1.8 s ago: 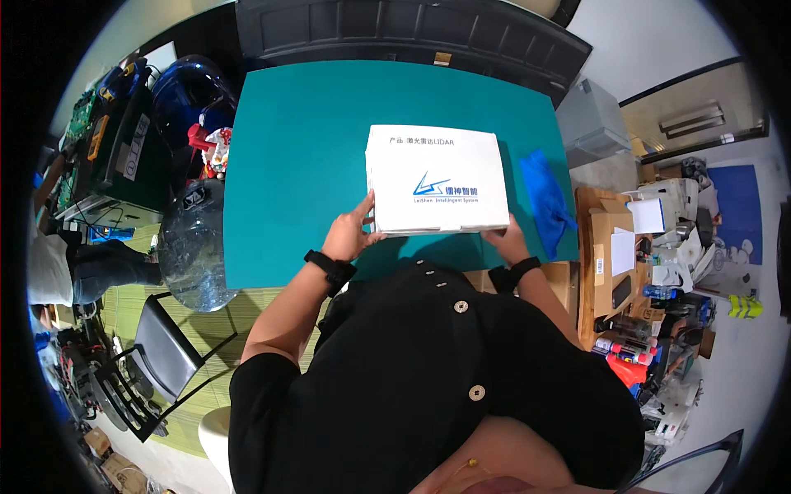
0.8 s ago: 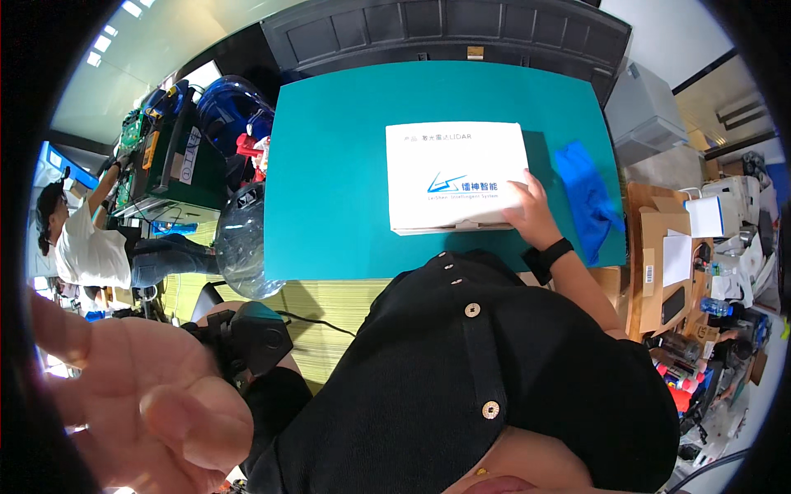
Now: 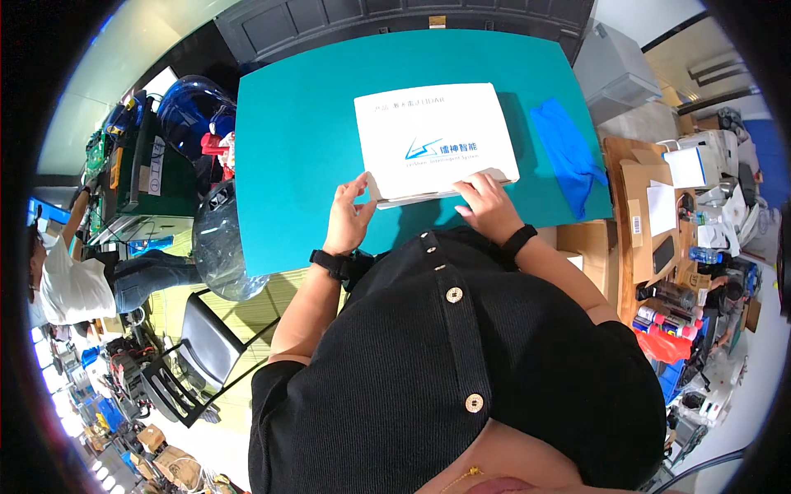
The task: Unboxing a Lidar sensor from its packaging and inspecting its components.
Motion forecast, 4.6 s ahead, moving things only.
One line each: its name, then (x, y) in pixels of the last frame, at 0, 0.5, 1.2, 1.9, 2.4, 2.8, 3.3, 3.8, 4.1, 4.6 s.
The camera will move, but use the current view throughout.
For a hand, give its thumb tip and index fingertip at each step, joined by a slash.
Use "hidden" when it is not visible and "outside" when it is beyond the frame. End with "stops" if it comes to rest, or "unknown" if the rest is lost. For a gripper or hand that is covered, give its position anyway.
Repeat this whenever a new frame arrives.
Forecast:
left hand: (374, 204)/(366, 175) (372, 204)/(366, 176) (372, 205)/(365, 175) (373, 205)/(366, 175) (374, 207)/(365, 175) (365, 170)/(353, 134) (368, 101)/(352, 74) (411, 187)/(426, 155) (368, 180)/(374, 153) (380, 179)/(360, 155)
right hand: (461, 207)/(457, 188) (462, 212)/(462, 208) (462, 214)/(460, 213) (462, 214)/(460, 213) (461, 215)/(460, 213) (461, 214)/(460, 213) (471, 204)/(470, 198) (486, 177)/(489, 162) (536, 165)/(535, 145) (510, 159)/(513, 148)

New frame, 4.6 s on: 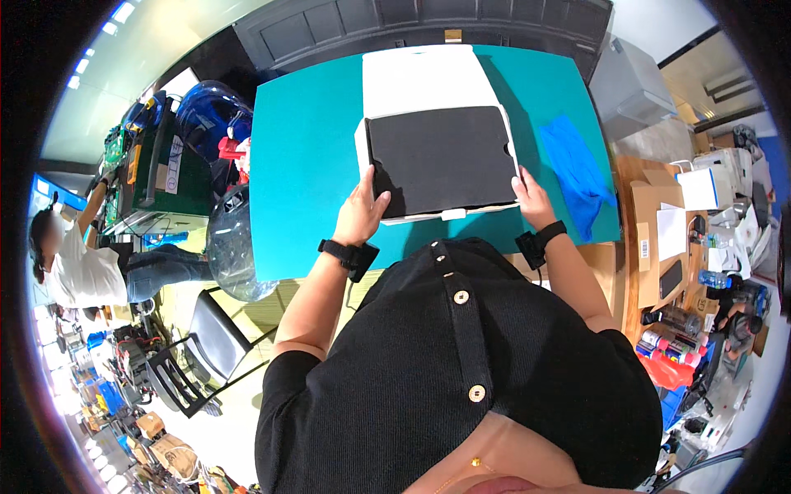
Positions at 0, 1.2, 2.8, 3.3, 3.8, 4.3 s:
black foam cover sheet: (441, 162) (316, 127) (269, 221) stops
black interface box with cable: hidden hidden (408, 138) (428, 97) (331, 99) (355, 122)
left hand: (387, 195)/(369, 170) (301, 189)/(273, 175) (406, 226)/(413, 194) (398, 164)/(368, 110) (318, 110)/(332, 97) (354, 131)/(354, 109)
right hand: (518, 179)/(522, 167) (537, 180)/(533, 173) (417, 145)/(425, 138) (445, 103)/(442, 82) (625, 128)/(630, 116) (557, 187)/(561, 180)

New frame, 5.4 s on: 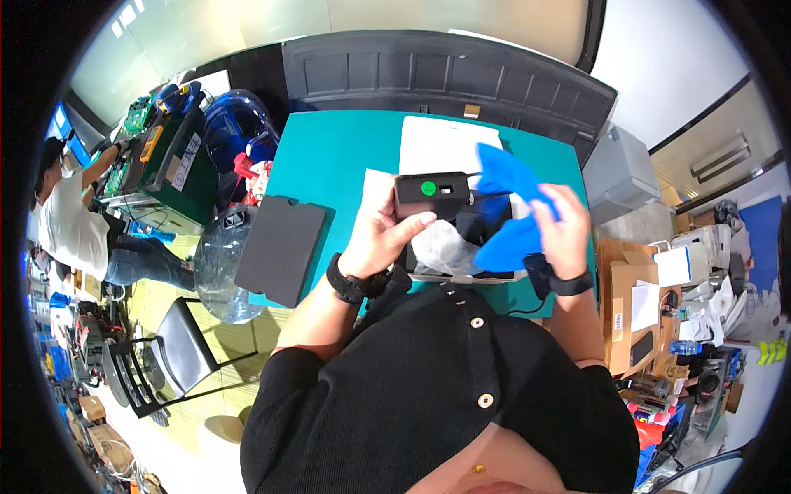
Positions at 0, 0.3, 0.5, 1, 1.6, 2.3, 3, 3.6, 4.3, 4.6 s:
black interface box with cable: (431, 195) (442, 188) (458, 202) (478, 196) (420, 168) (416, 169) (421, 258) (485, 259) (464, 260) (472, 256)
blue cleaning cloth: (513, 207) (569, 182) (478, 190) (484, 192) (525, 207) (464, 206) (513, 204) (494, 223) (480, 225) (543, 229)
left hand: (432, 218)/(425, 179) (442, 208)/(437, 175) (467, 220)/(456, 177) (472, 226)/(464, 187) (413, 186)/(399, 168) (420, 191)/(404, 156) (408, 279)/(420, 251) (462, 283)/(496, 242) (449, 280)/(474, 247) (456, 277)/(494, 235)
right hand: (536, 205)/(543, 188) (593, 194)/(589, 184) (490, 209)/(496, 171) (525, 210)/(515, 183) (572, 185)/(573, 176) (499, 186)/(489, 171) (536, 197)/(541, 187) (496, 243)/(509, 238) (495, 247)/(480, 228) (565, 211)/(567, 198)

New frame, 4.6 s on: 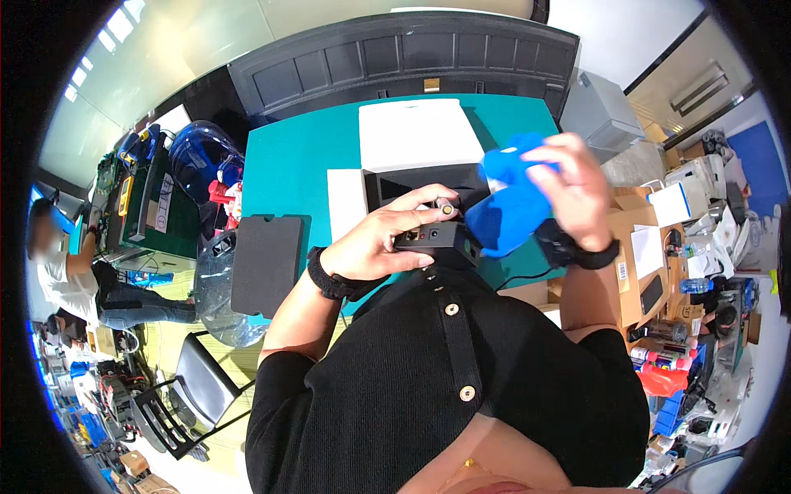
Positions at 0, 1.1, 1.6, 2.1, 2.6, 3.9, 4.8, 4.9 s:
black interface box with cable: (435, 245) (416, 214) (407, 178) (410, 182) (411, 181) (399, 188) stops
blue cleaning cloth: (513, 198) hidden (548, 242) stops
clear plastic bag: (431, 231) (431, 231) (431, 231) (431, 231) (431, 231) (431, 231) (406, 232) (405, 231)
left hand: (430, 265)/(460, 215) (407, 222)/(413, 189) (399, 184)/(397, 166) (406, 184)/(404, 183) (401, 188)/(400, 182) (393, 281)/(406, 245) (390, 267)/(395, 261) (391, 267)/(395, 264)
right hand: (534, 173)/(533, 159) (460, 187)/(450, 185) (488, 134)/(490, 126) (463, 174)/(466, 168) (456, 179)/(456, 174) (449, 225)/(444, 207) (411, 246)/(411, 206) (414, 247)/(412, 203)

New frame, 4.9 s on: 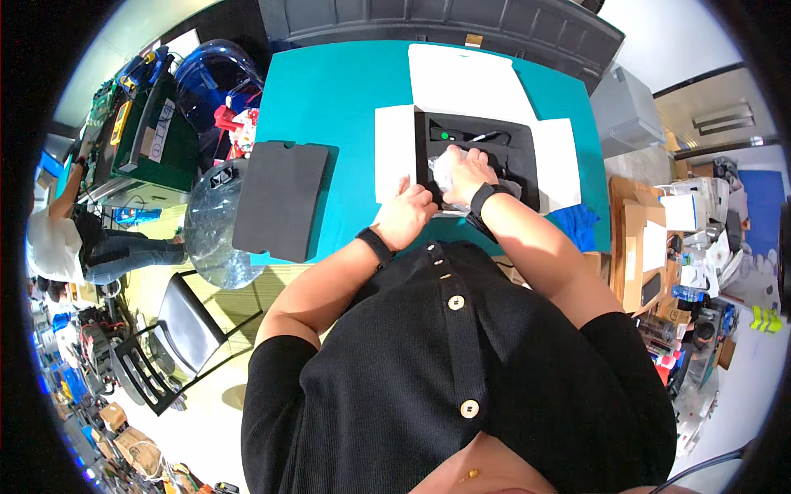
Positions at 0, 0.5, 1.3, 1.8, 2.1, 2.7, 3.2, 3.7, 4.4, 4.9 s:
white cardboard lidar box: (475, 162) (475, 162) (479, 153) (474, 83) (471, 77) (479, 73) stops
cylindrical lidar sensor with cable: (454, 173) (456, 172) (730, 200) (695, 171) (590, 142) (448, 180) (454, 179) (452, 175) (457, 176) (444, 176)
clear plastic bag: (454, 179) (451, 179) (724, 199) (685, 172) (590, 143) (462, 179) (463, 182) (427, 202) (470, 172) (496, 167)
left hand: (427, 215)/(430, 212) (432, 214)/(435, 211) (447, 201)/(448, 192) (441, 115)/(445, 115) (437, 106)/(441, 98) (418, 192)/(404, 174) (432, 202)/(438, 179) (363, 227)/(365, 207) (436, 214)/(443, 172) (448, 204)/(446, 144)
right hand: (449, 198)/(453, 153) (451, 199)/(455, 151) (705, 178)/(732, 175) (707, 180)/(711, 168) (604, 162)/(606, 124) (445, 200)/(439, 156) (479, 180)/(478, 169) (467, 203)/(462, 186) (540, 166)/(542, 153) (504, 185)/(508, 167)

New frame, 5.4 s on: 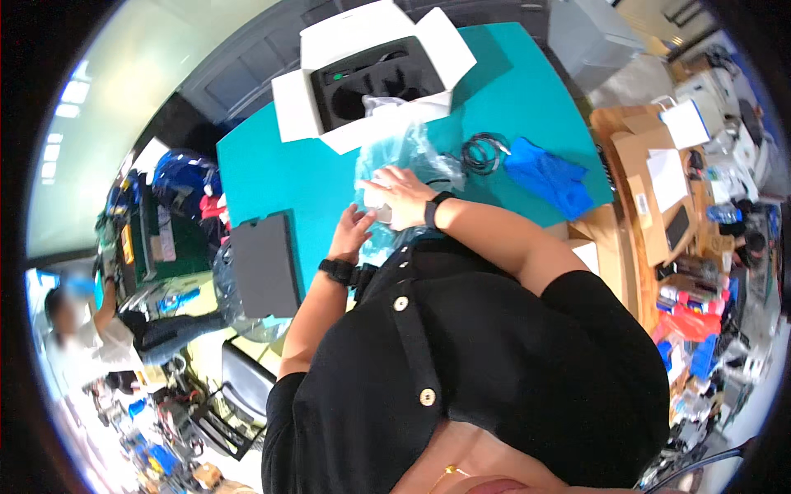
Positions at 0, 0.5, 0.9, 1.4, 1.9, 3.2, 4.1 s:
blue cleaning cloth: (549, 175) (549, 175) (539, 169) (560, 136) (380, 117) (566, 93) (579, 192)
cylindrical lidar sensor with cable: (384, 198) (365, 177) (314, 139) (255, 150) (311, 160) (502, 128) (585, 115)
left hand: (372, 211)/(357, 205) (341, 187)/(367, 173) (252, 173)/(315, 114) (233, 206)/(241, 142) (327, 227)/(260, 157) (471, 197)/(456, 49) (549, 181)/(539, 107)
right hand: (396, 223)/(361, 183) (462, 127)/(477, 95) (553, 172)/(565, 178) (621, 117)/(593, 98) (469, 165)/(407, 87) (519, 228)/(548, 81) (645, 143)/(606, 88)

